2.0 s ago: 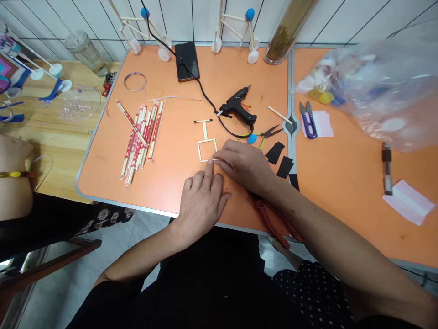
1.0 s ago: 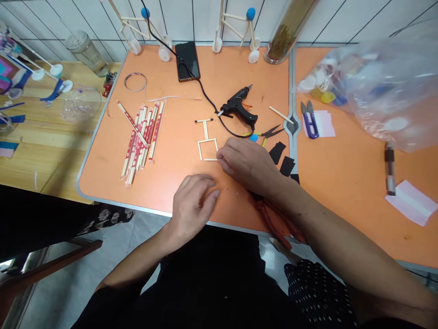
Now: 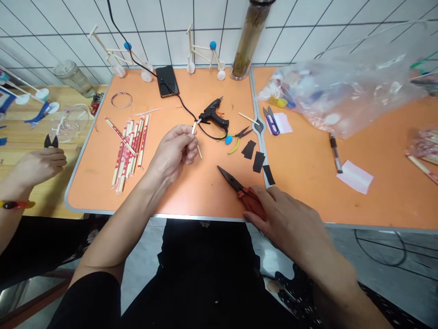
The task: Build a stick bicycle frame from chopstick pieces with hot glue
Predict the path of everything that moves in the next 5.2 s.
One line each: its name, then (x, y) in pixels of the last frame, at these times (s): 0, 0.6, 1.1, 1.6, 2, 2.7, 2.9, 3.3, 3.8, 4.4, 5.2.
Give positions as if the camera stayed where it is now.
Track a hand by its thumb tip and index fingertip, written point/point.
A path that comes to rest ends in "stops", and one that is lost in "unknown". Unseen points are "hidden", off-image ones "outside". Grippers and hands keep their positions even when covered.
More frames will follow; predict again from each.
red-handled needle-nose pliers: (244, 193) (252, 135) (215, 124) (216, 126) (218, 125) (218, 127) (217, 128) (218, 129) (217, 130) (218, 132) (224, 128)
short chopstick piece: (194, 130) (200, 115) (201, 115) (202, 119) (198, 126) (199, 126) (199, 127) (199, 130) (200, 130) (204, 130) (202, 124)
left hand: (198, 139)/(192, 135) (211, 115)/(203, 121) (214, 112)/(205, 121) (215, 116)/(202, 126) (206, 120)/(206, 124) (207, 120)/(206, 125) (209, 120)/(206, 127) (210, 123)/(206, 129) (209, 125)/(205, 130) (214, 126)/(207, 132) (215, 120)/(205, 128)
right hand: (249, 210)/(251, 195) (246, 148)/(236, 158) (214, 138)/(214, 148) (216, 141)/(217, 146) (216, 141)/(220, 147) (217, 141)/(215, 144) (218, 142)/(214, 143) (219, 144)/(214, 140) (219, 145)/(213, 139) (218, 146)/(219, 146) (220, 141)/(227, 143)

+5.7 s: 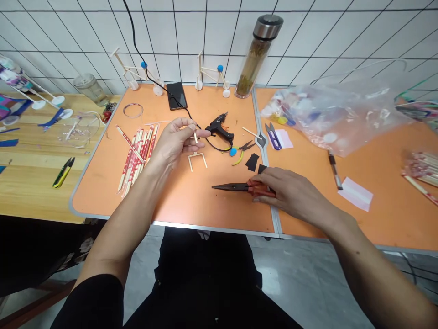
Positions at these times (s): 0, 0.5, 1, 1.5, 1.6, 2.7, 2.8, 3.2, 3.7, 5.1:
red-handled needle-nose pliers: (248, 187) (232, 189) stops
short chopstick piece: (195, 136) (205, 140) (204, 139) (198, 170) (198, 170) (198, 170) (200, 170) stops
left hand: (205, 122)/(193, 126) (209, 129)/(199, 133) (199, 121)/(195, 126) (187, 121)/(188, 115) (188, 121)/(188, 115) (198, 123)/(197, 123) (200, 125)/(198, 124) (198, 158)/(199, 160) (198, 168)/(200, 170) (188, 162)/(193, 162)
right hand: (250, 195)/(251, 185) (221, 154)/(221, 154) (214, 143)/(210, 148) (207, 164)/(210, 169) (208, 164)/(210, 169) (207, 163)/(208, 168) (209, 161)/(208, 164) (230, 156)/(225, 158) (226, 160)/(221, 162) (216, 163)/(210, 167)

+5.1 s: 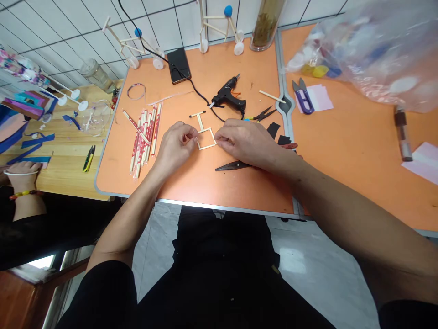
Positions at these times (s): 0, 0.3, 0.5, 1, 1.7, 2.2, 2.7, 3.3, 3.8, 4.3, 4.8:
left hand: (193, 141)/(197, 140) (193, 146)/(199, 144) (194, 148)/(202, 146) (193, 147)/(200, 144) (193, 149)/(200, 149) (193, 149)/(200, 150) stops
right hand: (223, 139)/(218, 144) (215, 143)/(213, 148) (214, 142)/(214, 148) (214, 136)/(214, 140) (218, 141)/(214, 147) (217, 141)/(213, 148) (216, 141)/(212, 148) (217, 142)/(213, 147) (218, 129)/(214, 133) (216, 141)/(209, 145) (217, 143)/(211, 148)

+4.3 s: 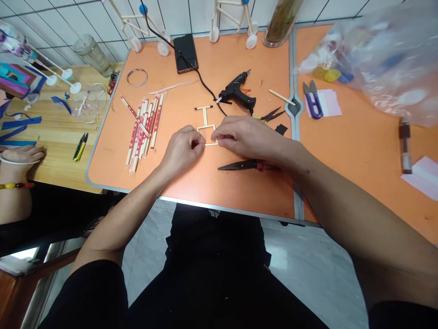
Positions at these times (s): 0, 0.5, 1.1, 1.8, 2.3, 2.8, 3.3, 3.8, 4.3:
right hand: (221, 138)/(212, 142) (221, 140)/(214, 145) (223, 142)/(214, 146) (217, 141)/(216, 146) (217, 140)/(216, 145) (217, 139)/(216, 141) (215, 139)/(215, 141) (214, 139)/(214, 140) (227, 128)/(221, 130)

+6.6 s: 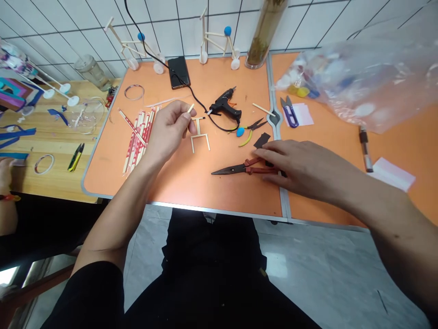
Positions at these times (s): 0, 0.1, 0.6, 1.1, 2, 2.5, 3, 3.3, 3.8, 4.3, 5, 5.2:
red-handled needle-nose pliers: (248, 167) (249, 167) (274, 135) (240, 118) (233, 125) (234, 127) (238, 125) (236, 126) (244, 119) (238, 125) (235, 127) (235, 128)
short chopstick piece: (190, 111) (199, 104) (198, 106) (215, 112) (218, 116) (218, 118) (221, 119) stops
left hand: (194, 108)/(196, 115) (203, 102)/(204, 111) (206, 103)/(204, 112) (227, 107)/(221, 116) (228, 110)/(220, 122) (227, 112)/(220, 121) (232, 112)/(224, 123) stops
right hand: (261, 171)/(254, 156) (258, 172)/(252, 158) (272, 149)/(266, 146) (234, 127)/(229, 139) (233, 137)/(227, 136) (234, 137)/(227, 131) (236, 138)/(231, 133) (233, 139)/(232, 137) (239, 131)/(235, 132) (235, 136)/(230, 138) (236, 138)/(229, 134) (236, 139)/(229, 133)

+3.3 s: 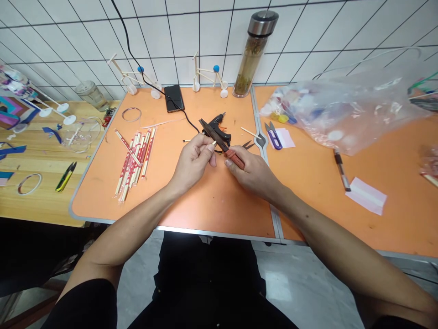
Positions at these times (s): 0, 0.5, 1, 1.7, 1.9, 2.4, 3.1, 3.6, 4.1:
red-handled needle-nose pliers: (227, 150) (234, 144) (229, 149) (226, 150) stops
right hand: (225, 161)/(224, 159) (230, 155)/(226, 155) (227, 159)/(222, 159) (227, 161)/(221, 156) (228, 161)/(221, 155) (228, 162)/(219, 153) (228, 161)/(222, 145) (228, 163)/(221, 146) (226, 163)/(230, 169)

